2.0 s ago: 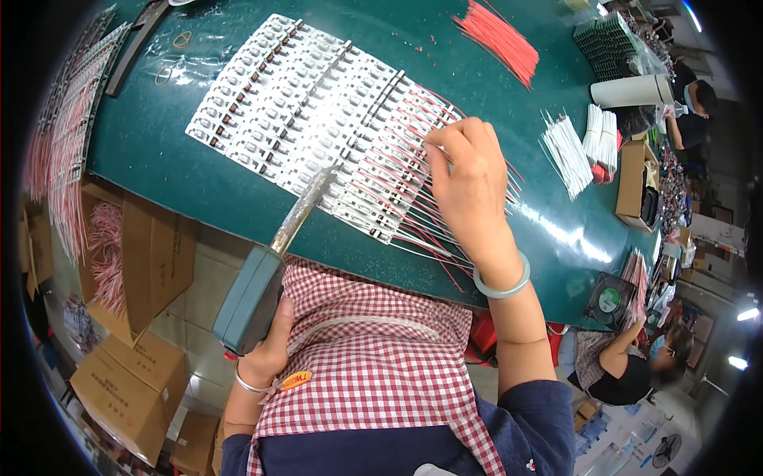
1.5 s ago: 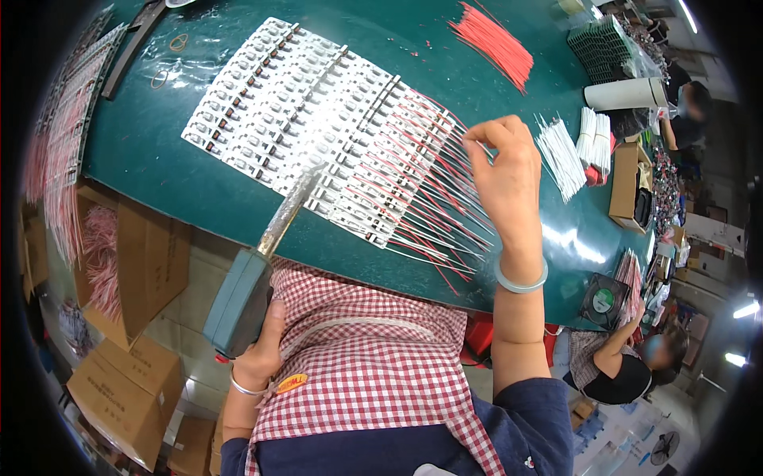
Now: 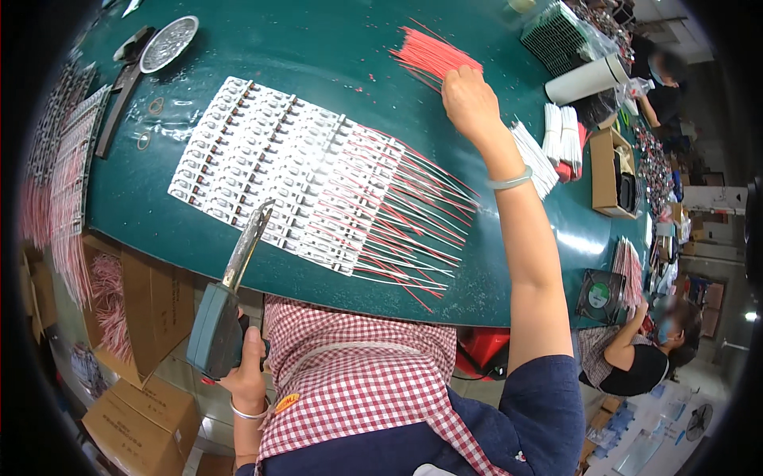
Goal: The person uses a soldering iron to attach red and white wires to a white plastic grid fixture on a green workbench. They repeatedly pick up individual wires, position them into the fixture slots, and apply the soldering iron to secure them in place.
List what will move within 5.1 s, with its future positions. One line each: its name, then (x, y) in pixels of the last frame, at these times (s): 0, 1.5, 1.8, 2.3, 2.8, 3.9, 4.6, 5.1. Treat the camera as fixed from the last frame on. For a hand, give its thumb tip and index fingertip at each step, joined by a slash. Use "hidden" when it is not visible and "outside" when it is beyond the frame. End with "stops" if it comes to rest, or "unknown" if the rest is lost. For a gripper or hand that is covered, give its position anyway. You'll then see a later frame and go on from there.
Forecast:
dark green soldering gun: (219, 319) (211, 313) (203, 336) (224, 325) (260, 327) (255, 339) (264, 337) (225, 334)
small bunch of red wires: (444, 71) (467, 73) (471, 101) (364, 238) (359, 247) (356, 248) (356, 257) (355, 257)
left hand: (249, 330)/(228, 308) (240, 325)/(222, 306) (240, 349)/(213, 319) (258, 344)/(229, 313) (278, 339)/(268, 327) (276, 349)/(264, 336) (277, 345)/(268, 334) (255, 348)/(232, 324)
right hand: (447, 91)/(453, 85) (430, 109)/(427, 109) (432, 112)/(430, 112) (342, 237)/(328, 228) (335, 252)/(322, 234) (333, 251)/(322, 233) (330, 263)/(318, 243) (328, 264)/(318, 242)

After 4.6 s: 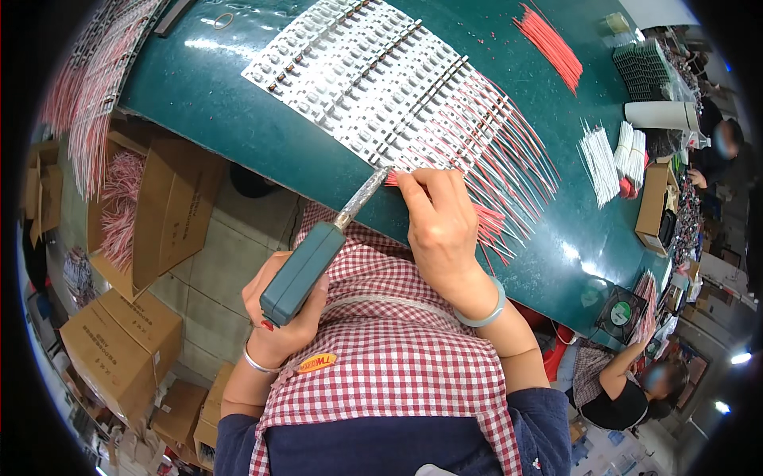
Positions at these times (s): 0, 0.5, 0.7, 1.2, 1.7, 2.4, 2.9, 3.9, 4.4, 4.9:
dark green soldering gun: (308, 267) (260, 253) (240, 211) (207, 152) (227, 205) (306, 292) (317, 289) (190, 116) (314, 125) (331, 132)
small bunch of red wires: (444, 200) (442, 199) (447, 199) (436, 94) (448, 128) (457, 209) (458, 212) (493, 140) (477, 88) (477, 94)
left hand: (321, 279)/(315, 264) (293, 277)/(273, 243) (286, 248)/(257, 196) (258, 184)/(230, 132) (277, 236)/(246, 187) (323, 309)/(315, 288) (331, 301)/(325, 282) (259, 165)/(223, 95) (342, 152)/(331, 130) (348, 156)/(339, 137)
right hand: (410, 199)/(407, 173) (409, 200)/(406, 172) (412, 204)/(409, 177) (409, 101)/(388, 91) (424, 144)/(408, 124) (424, 221)/(414, 195) (423, 218)/(417, 192) (476, 156)/(468, 127) (450, 92)/(442, 66) (447, 100)/(439, 70)

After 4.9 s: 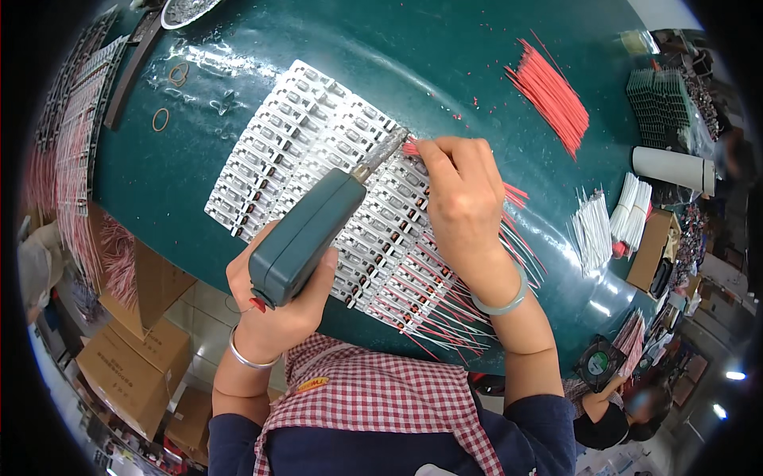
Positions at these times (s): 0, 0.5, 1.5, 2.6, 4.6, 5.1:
dark green soldering gun: (312, 230) (299, 246) (296, 266) (286, 285) (272, 295) (280, 297)
small bunch of red wires: (465, 169) (461, 174) (449, 194) (440, 211) (435, 218) (431, 225)
left hand: (329, 253)/(320, 236) (320, 264)/(313, 247) (316, 286)/(305, 269) (310, 302)/(298, 284) (300, 311)/(284, 291) (302, 314)/(291, 295)
right hand: (434, 172)/(427, 143) (430, 177)/(422, 147) (418, 196)/(414, 167) (409, 214)/(404, 186) (404, 216)/(397, 191) (402, 226)/(395, 201)

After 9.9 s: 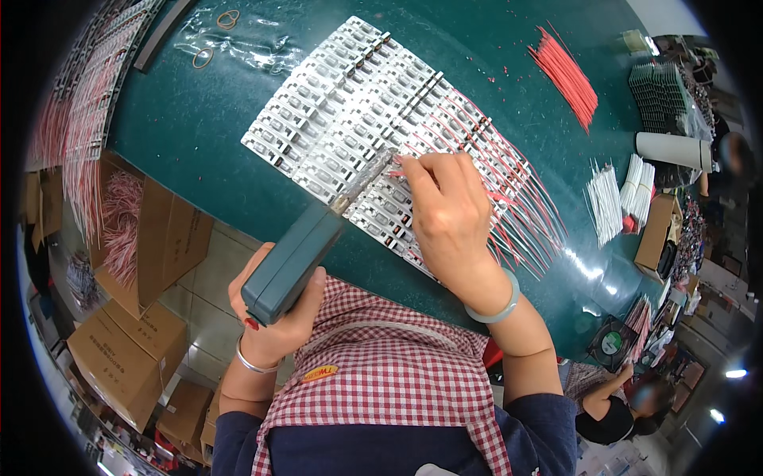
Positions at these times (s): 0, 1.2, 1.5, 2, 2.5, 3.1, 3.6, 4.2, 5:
dark green soldering gun: (298, 256) (233, 245) (241, 255) (300, 257) (284, 265) (293, 264) (297, 261) (277, 267) (289, 265)
left hand: (317, 275)/(307, 257) (270, 284)/(255, 229) (280, 288)/(259, 239) (322, 278)/(313, 260) (314, 281)/(303, 259) (314, 283)/(305, 261) (317, 282)/(311, 263) (304, 284)/(290, 255) (314, 286)/(305, 267)
right hand: (418, 183)/(415, 159) (423, 183)/(420, 159) (422, 196)/(417, 168) (418, 191)/(415, 167) (418, 186)/(417, 165) (417, 194)/(414, 171) (417, 189)/(414, 167) (425, 191)/(416, 162) (412, 193)/(403, 175)

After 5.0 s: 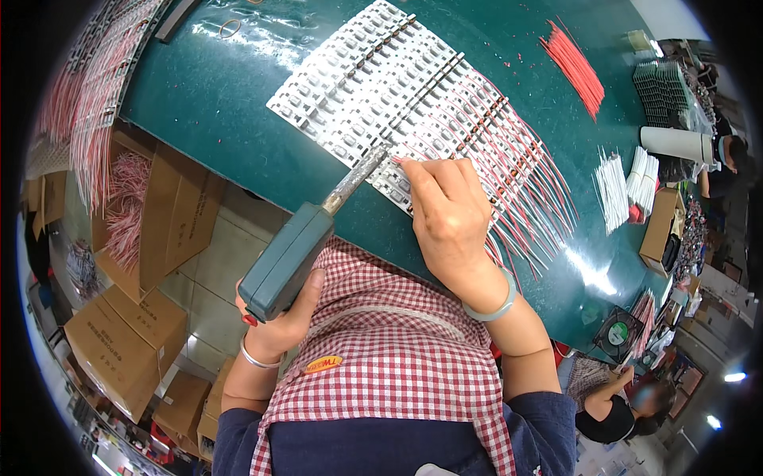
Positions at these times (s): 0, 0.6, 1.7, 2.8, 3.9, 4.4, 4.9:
dark green soldering gun: (292, 255) (301, 250) (297, 259) (288, 270) (235, 226) (255, 176) (259, 117)
white plastic grid fixture: (403, 113) (403, 113) (403, 113) (403, 113) (407, 113) (458, 164) (450, 156)
left hand: (318, 276)/(308, 257) (321, 270)/(313, 252) (317, 279)/(309, 260) (310, 287)/(299, 268) (285, 246)/(267, 210) (293, 195)/(289, 166) (295, 138)/(285, 108)
right hand: (418, 181)/(409, 162) (417, 179)/(410, 160) (409, 182)/(406, 168) (407, 188)/(400, 175) (435, 181)/(442, 164) (470, 230)/(479, 220) (589, 184)/(599, 175)

